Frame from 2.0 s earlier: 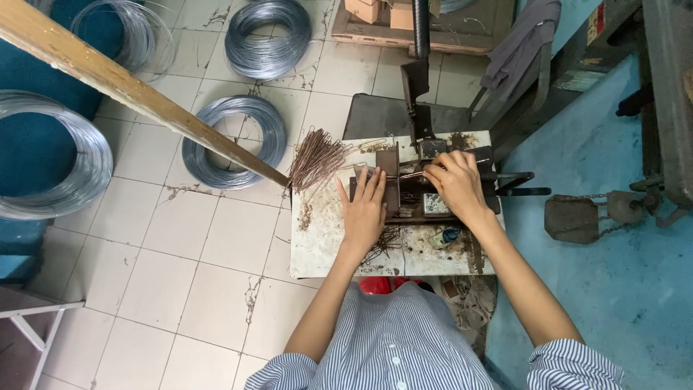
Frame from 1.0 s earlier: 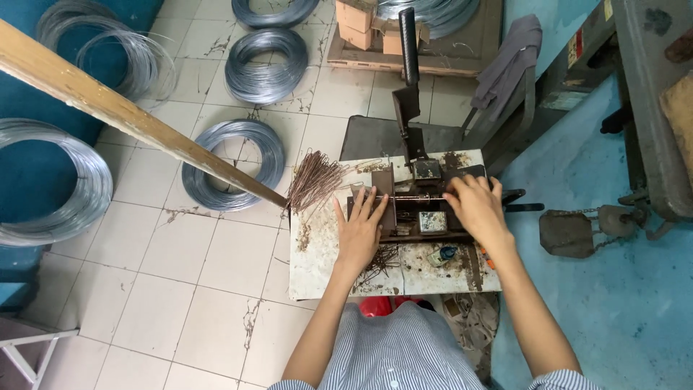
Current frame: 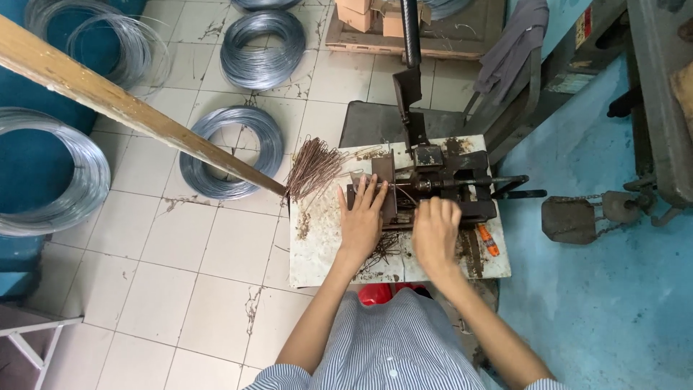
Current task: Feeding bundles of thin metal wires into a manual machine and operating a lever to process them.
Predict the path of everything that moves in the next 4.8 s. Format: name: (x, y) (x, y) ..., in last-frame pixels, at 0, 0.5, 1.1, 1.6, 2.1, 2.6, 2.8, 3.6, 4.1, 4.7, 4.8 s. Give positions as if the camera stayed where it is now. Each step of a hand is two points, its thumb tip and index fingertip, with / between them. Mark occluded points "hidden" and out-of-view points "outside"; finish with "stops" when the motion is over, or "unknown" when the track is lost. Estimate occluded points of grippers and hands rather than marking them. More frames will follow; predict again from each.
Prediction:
black crank handle: (509, 190) (509, 190) (509, 190) (518, 186) (513, 191) (510, 190) (512, 184) (504, 124) (525, 131) (502, 167) (506, 182)
thin copper-colored wire piece: (407, 196) (396, 208) (398, 204) (400, 205) (402, 205) (400, 200) stops
left hand: (380, 214)/(388, 184) (411, 210)/(389, 184) (401, 213)/(390, 184) (401, 214)/(402, 184) (402, 211)/(395, 185) stops
right hand: (420, 213)/(419, 213) (394, 249)/(395, 225) (422, 236)/(423, 224) (507, 174)/(525, 170) (506, 178)/(512, 178) (501, 180)/(499, 186) (506, 172)/(502, 194) (496, 165)/(495, 155) (503, 169)/(512, 150) (497, 174)/(491, 181) (495, 172)/(493, 188)

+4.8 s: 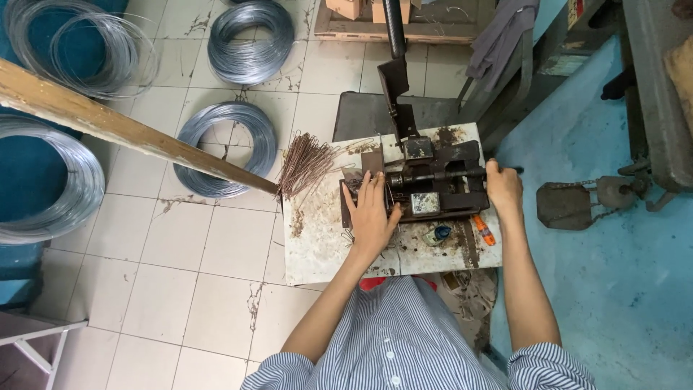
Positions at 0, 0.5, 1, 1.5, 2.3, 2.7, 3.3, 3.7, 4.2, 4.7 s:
black clamp lever with long grip: (396, 62) (396, 62) (401, 66) (437, 197) (432, 208) (433, 209) (428, 207) stops
black crank handle: (501, 170) (504, 175) (508, 180) (503, 180) (501, 181) (502, 182) (486, 206) (512, 210) (532, 155) (489, 121)
left hand: (398, 202)/(384, 177) (400, 112)/(375, 86) (427, 3)/(417, 11) (482, 214)/(458, 215) (470, 308)/(457, 270) (482, 283)/(453, 270) (475, 264)/(465, 248) (480, 266)/(463, 254) (485, 267)/(469, 256) (490, 263)/(475, 248)
right hand: (490, 160)/(489, 176) (489, 163)/(496, 153) (494, 167)/(489, 164) (491, 164)/(489, 165) (495, 164)/(489, 166) (510, 163)/(487, 162) (497, 231)/(493, 234) (525, 252)/(524, 220) (542, 168)/(543, 137) (506, 119)/(505, 79)

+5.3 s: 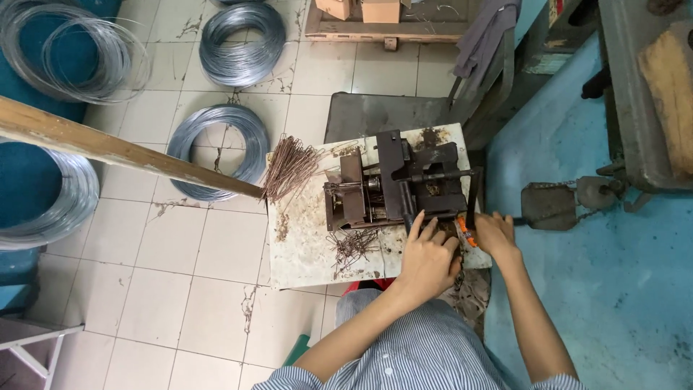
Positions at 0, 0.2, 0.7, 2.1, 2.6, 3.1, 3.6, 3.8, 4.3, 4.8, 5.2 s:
black crank handle: (472, 205) (479, 215) (506, 179) (468, 166) (477, 204) (508, 179) (481, 120) (474, 121) (478, 169) (489, 215) (510, 188)
left hand: (457, 261)/(453, 245) (458, 259)/(453, 244) (472, 270)/(450, 260) (460, 258)/(453, 242) (460, 255)/(454, 239) (472, 269)/(457, 246) (474, 267)/(459, 248) (471, 264)/(459, 243) (458, 256)/(456, 239) (463, 258)/(457, 239) (455, 259)/(456, 247)
right hand: (476, 232)/(474, 222) (486, 250)/(485, 230) (528, 203)/(524, 176) (468, 170)/(462, 152) (494, 232)/(483, 223) (546, 199)/(532, 181) (497, 108)/(498, 64) (500, 115)/(488, 70) (475, 193)/(462, 168) (500, 246)/(502, 234) (542, 211)/(539, 194)

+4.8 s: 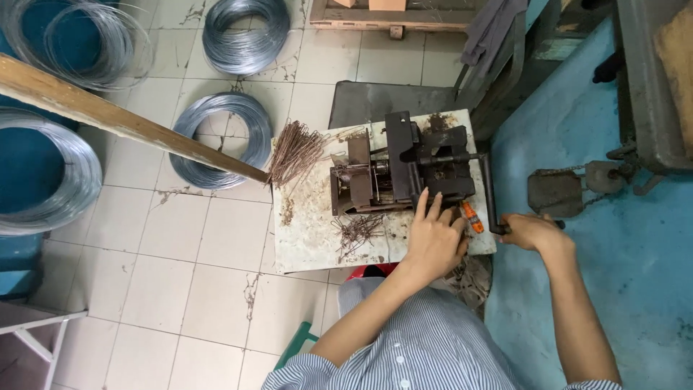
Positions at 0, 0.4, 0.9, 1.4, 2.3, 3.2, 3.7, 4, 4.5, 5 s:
black crank handle: (491, 203) (513, 171) (506, 105) (479, 154) (493, 203) (487, 101) (478, 147) (480, 164) (498, 197) (513, 169)
left hand: (465, 242)/(459, 223) (456, 243)/(458, 232) (473, 259)/(463, 232) (474, 249)/(474, 211) (470, 244)/(465, 216) (474, 247)/(467, 219) (467, 243)/(465, 214) (466, 241)/(463, 214) (472, 240)/(463, 215) (473, 255)/(469, 221)
right hand: (501, 234)/(503, 223) (545, 197)/(543, 180) (532, 89)/(537, 32) (476, 152)/(472, 131) (508, 242)/(504, 222) (504, 77)/(506, 54) (486, 162)/(472, 126) (480, 187)/(476, 177) (529, 239)/(515, 219) (558, 193)/(553, 172)

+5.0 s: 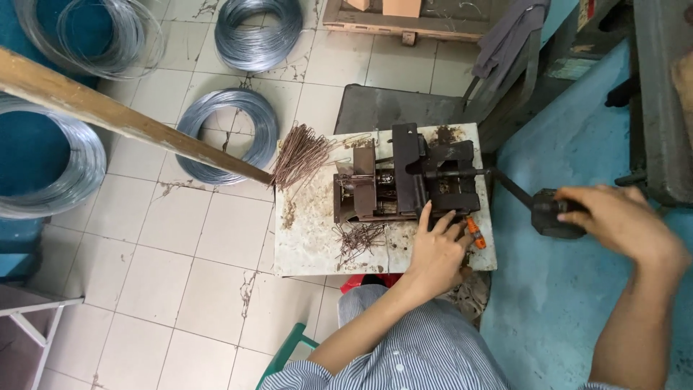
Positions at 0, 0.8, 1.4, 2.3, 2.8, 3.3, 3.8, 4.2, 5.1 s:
black clamp lever with long grip: (421, 198) (424, 199) (421, 198) (424, 207) (421, 164) (394, 56) stops
black crank handle: (519, 193) (500, 117) (490, 172) (511, 196) (511, 196) (511, 196) (511, 196) (511, 196) (514, 179)
left hand: (472, 274)/(470, 239) (475, 268)/(468, 238) (471, 266)/(466, 239) (386, 164)/(368, 140) (381, 165)/(375, 142) (383, 166)/(375, 143) (382, 166)/(375, 141) (384, 169)/(375, 143) (382, 172)/(388, 160)
right hand: (563, 216)/(559, 194) (522, 93)/(524, 74) (486, 178)/(484, 170) (408, 261)/(431, 246) (402, 170)/(420, 156) (379, 9)/outside (381, 43)/(395, 31) (482, 128)/(483, 133) (507, 155)/(494, 167)

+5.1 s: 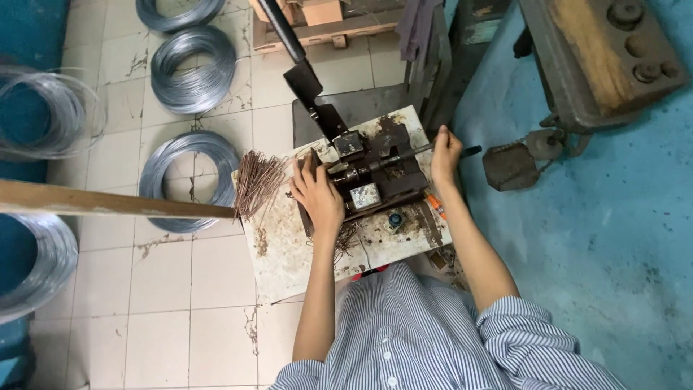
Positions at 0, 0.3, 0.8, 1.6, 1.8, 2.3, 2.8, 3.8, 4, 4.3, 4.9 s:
black crank handle: (453, 149) (445, 149) (439, 156) stops
thin copper-colored wire piece: hidden hidden hidden hidden hidden hidden (258, 214) (277, 194) (313, 158) (332, 174) (328, 178)
left hand: (327, 179)/(329, 166) (337, 182)/(327, 175) (336, 189)/(325, 178) (334, 187)/(337, 172) (338, 186)/(336, 165) (274, 213)/(266, 209) (271, 217)/(269, 208) (289, 202)/(283, 204) (282, 196)/(279, 195) (309, 195)/(302, 180) (315, 211)/(303, 182)
right hand: (443, 129)/(436, 143) (418, 128)/(424, 127) (356, 158)/(357, 159) (357, 159)/(357, 161) (356, 161)/(355, 161) (294, 205)/(288, 203) (284, 224)/(284, 216) (282, 197)/(276, 190) (314, 164)/(305, 150) (340, 177)/(335, 173) (338, 179)/(338, 176)

